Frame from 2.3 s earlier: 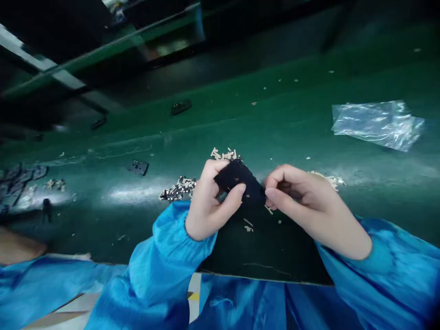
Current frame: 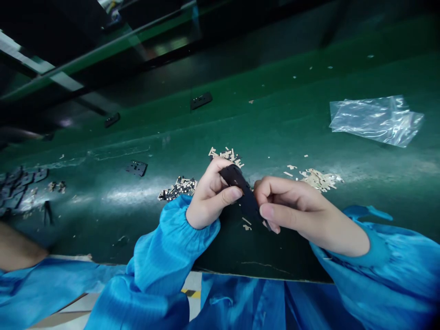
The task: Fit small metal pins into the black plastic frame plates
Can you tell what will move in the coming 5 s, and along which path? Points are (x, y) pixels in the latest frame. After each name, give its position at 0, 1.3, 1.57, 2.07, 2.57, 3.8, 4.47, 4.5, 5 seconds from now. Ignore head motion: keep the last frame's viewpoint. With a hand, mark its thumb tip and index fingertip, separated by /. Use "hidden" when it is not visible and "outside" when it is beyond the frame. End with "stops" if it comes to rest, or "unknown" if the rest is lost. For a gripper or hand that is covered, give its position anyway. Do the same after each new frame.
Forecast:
black plastic frame plate: (244, 192) (246, 188) (249, 188) hidden (222, 154) (222, 180) (215, 138) (216, 137) (220, 174)
left hand: (242, 190)/(234, 177) (250, 181)/(240, 180) (253, 179)/(244, 180) unknown
right hand: (256, 206)/(270, 218) (267, 187)/(266, 202) (271, 187)/(269, 200) unknown

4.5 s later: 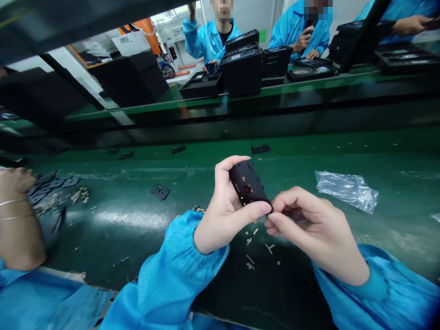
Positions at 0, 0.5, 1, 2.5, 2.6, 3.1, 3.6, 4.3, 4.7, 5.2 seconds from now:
black plastic frame plate: (250, 186) (252, 204) (253, 209) (244, 203) (246, 201) (242, 197) (247, 194) (248, 200) (259, 194) (253, 190)
left hand: (271, 207)/(247, 162) (244, 209)/(268, 180) (243, 205)/(265, 189) unknown
right hand: (270, 213)/(277, 218) (275, 228)/(267, 229) (265, 228)/(261, 236) (251, 224)/(252, 235) (251, 226)/(252, 236) (253, 221)/(249, 227) (252, 217)/(250, 226) (258, 218)/(256, 229) (271, 212)/(276, 219) (276, 194)/(276, 206)

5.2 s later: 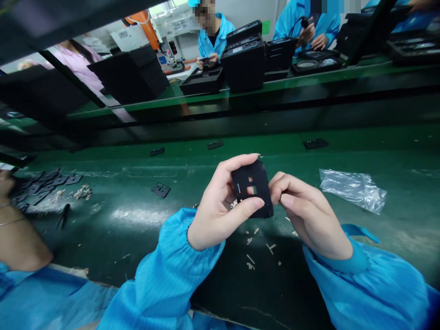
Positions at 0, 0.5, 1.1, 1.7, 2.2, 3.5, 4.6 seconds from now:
black plastic frame plate: (253, 190) (251, 187) (244, 197) (240, 201) (241, 209) (255, 188) (278, 213)
left hand: (263, 205)/(256, 158) (262, 199)/(249, 156) (267, 210)/(243, 168) (261, 209)/(240, 175) (261, 213)/(259, 198) (270, 206)/(248, 159) (282, 231)/(285, 226)
right hand: (278, 194)/(277, 207) (271, 205)/(278, 222) (274, 212)/(276, 224) (280, 221)/(278, 235) (277, 215)/(281, 238) (262, 220)/(275, 229) (295, 218)/(279, 223)

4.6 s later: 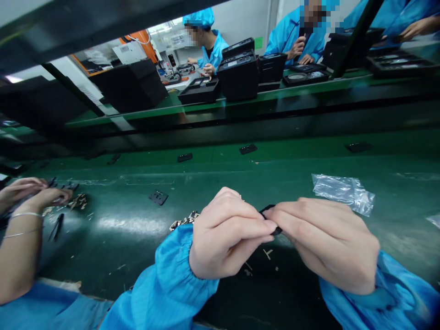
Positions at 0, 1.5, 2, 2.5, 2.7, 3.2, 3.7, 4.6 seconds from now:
black plastic frame plate: (269, 216) (274, 216) (269, 211) (262, 208) (271, 203) (249, 168) (249, 156) (249, 156)
left hand: (273, 233)/(275, 228) (272, 231)/(271, 226) (263, 218)/(267, 216) (258, 213)/(265, 208) (260, 204)/(262, 206) (236, 166)/(236, 168) (218, 152)/(216, 150) (228, 224)/(229, 212)
right hand: (284, 220)/(271, 226) (295, 225)/(271, 221) (279, 215)/(270, 210) (276, 209)/(272, 208) (271, 202)/(272, 205) (281, 182)/(285, 185) (253, 219)/(255, 213) (247, 213)/(245, 214)

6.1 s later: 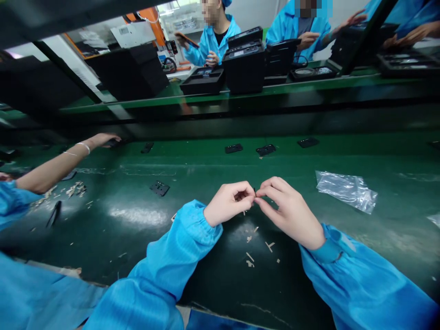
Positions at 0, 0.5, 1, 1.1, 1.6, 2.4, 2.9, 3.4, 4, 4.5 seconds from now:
black plastic frame plate: (234, 148) (234, 148) (234, 148) (234, 148) (234, 148) (255, 148) (256, 154) (258, 142) (252, 174) (253, 181)
small amber and black pin strip: (255, 195) (255, 196) (257, 197) (256, 198) (260, 195) (266, 191) (264, 193) (262, 194) (270, 186) (270, 193)
left hand: (252, 201)/(252, 203) (252, 199)/(250, 202) (253, 203)/(252, 205) (252, 201)/(250, 202) (250, 196)/(247, 199) (256, 148)/(253, 143) (252, 150)/(251, 147) (262, 146)/(260, 145) (252, 182)/(243, 175) (261, 194)/(246, 191)
right hand: (258, 198)/(255, 200) (262, 199)/(265, 207) (262, 199)/(262, 206) (266, 197)/(266, 205) (266, 201)/(261, 202) (273, 190)/(272, 195) (270, 192)/(269, 195) (267, 195)/(266, 198) (271, 185)/(274, 191) (274, 195)/(278, 201)

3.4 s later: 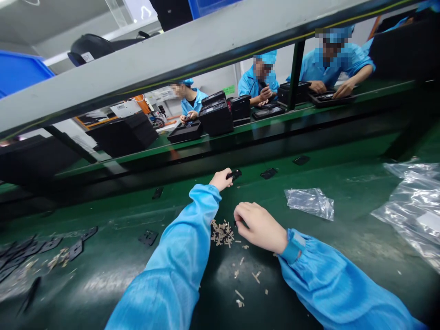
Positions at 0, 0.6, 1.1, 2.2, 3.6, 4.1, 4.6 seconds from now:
black plastic frame plate: (234, 174) (222, 206) (219, 214) stops
small amber and black pin strip: (236, 223) (237, 214) (235, 220) stops
left hand: (237, 177)/(236, 176) (222, 213)/(216, 209) (228, 223)/(217, 223) (225, 225)/(213, 227) (226, 228)/(216, 228) (224, 227)/(216, 223) (225, 226)/(216, 220)
right hand: (241, 223)/(239, 226) (237, 213)/(241, 218) (239, 222)/(241, 227) (236, 220)/(238, 225) stops

